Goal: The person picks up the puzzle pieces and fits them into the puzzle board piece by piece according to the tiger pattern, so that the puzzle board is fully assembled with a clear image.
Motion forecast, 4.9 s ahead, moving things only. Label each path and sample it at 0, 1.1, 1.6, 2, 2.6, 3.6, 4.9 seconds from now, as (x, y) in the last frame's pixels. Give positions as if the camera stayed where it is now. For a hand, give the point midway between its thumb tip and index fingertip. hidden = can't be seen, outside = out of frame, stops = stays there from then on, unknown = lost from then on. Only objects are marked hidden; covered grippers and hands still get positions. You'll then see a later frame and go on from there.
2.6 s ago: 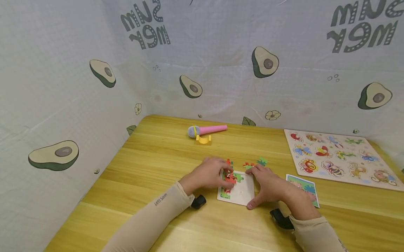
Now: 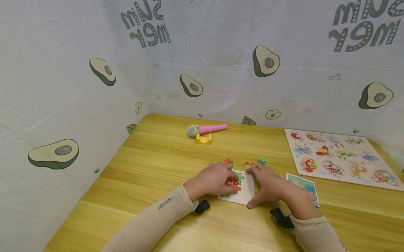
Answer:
left hand: (246, 188) (245, 189) (243, 189) (245, 190) (240, 186) (231, 185) (231, 181)
right hand: (253, 191) (253, 190) (253, 190) (252, 190) (253, 190) (254, 186) (274, 181)

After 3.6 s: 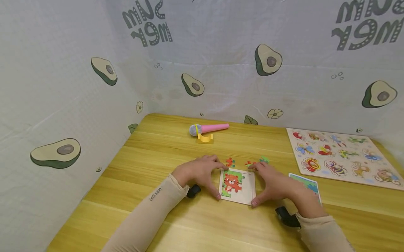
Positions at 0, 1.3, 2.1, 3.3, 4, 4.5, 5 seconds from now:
green leafy puzzle piece: (264, 160) (264, 160) (264, 162) (255, 167) (247, 177) stops
right hand: (257, 186) (276, 181) (275, 168) (266, 172) (257, 180) (255, 179) (253, 180)

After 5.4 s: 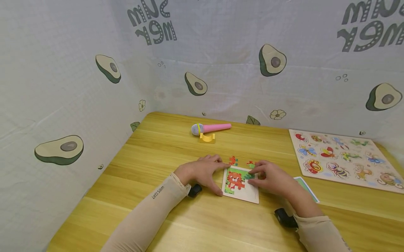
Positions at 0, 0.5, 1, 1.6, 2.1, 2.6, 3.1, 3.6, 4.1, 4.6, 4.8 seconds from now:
orange tiger-body puzzle piece: (234, 161) (234, 161) (234, 161) (232, 160) (222, 158) (221, 160) (217, 164) (218, 166) (218, 165) (234, 173) (239, 180)
left hand: (235, 181) (235, 181) (236, 181) (242, 171) (230, 161) (230, 160) (226, 164) (225, 166) (225, 166) (241, 174) (246, 181)

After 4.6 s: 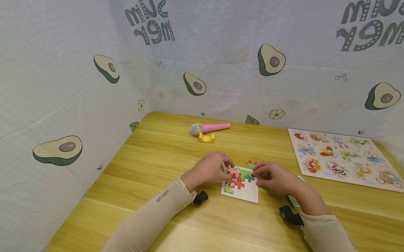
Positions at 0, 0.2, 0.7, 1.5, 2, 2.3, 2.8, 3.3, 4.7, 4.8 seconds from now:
orange tiger-body puzzle piece: (233, 173) (238, 180) (242, 183) (248, 187) stops
left hand: (240, 174) (245, 181) (249, 184) (255, 194) stops

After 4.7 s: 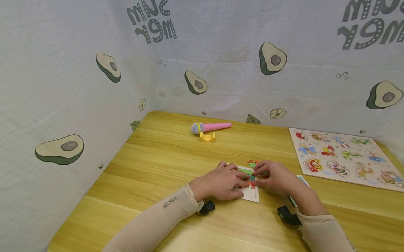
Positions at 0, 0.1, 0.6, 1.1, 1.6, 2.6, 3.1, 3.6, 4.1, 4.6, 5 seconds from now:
left hand: (256, 191) (256, 191) (256, 192) (256, 192) (251, 185) (246, 184) stops
right hand: (261, 182) (261, 181) (260, 181) (260, 181) (261, 184) (253, 187) (254, 187) (253, 187) (254, 187) stops

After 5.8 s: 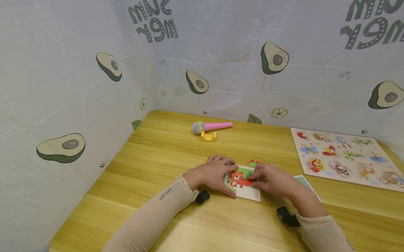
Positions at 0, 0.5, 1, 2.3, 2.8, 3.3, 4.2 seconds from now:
right hand: (256, 185) (260, 179) (260, 178) (262, 172) (278, 171) (279, 178) (280, 175)

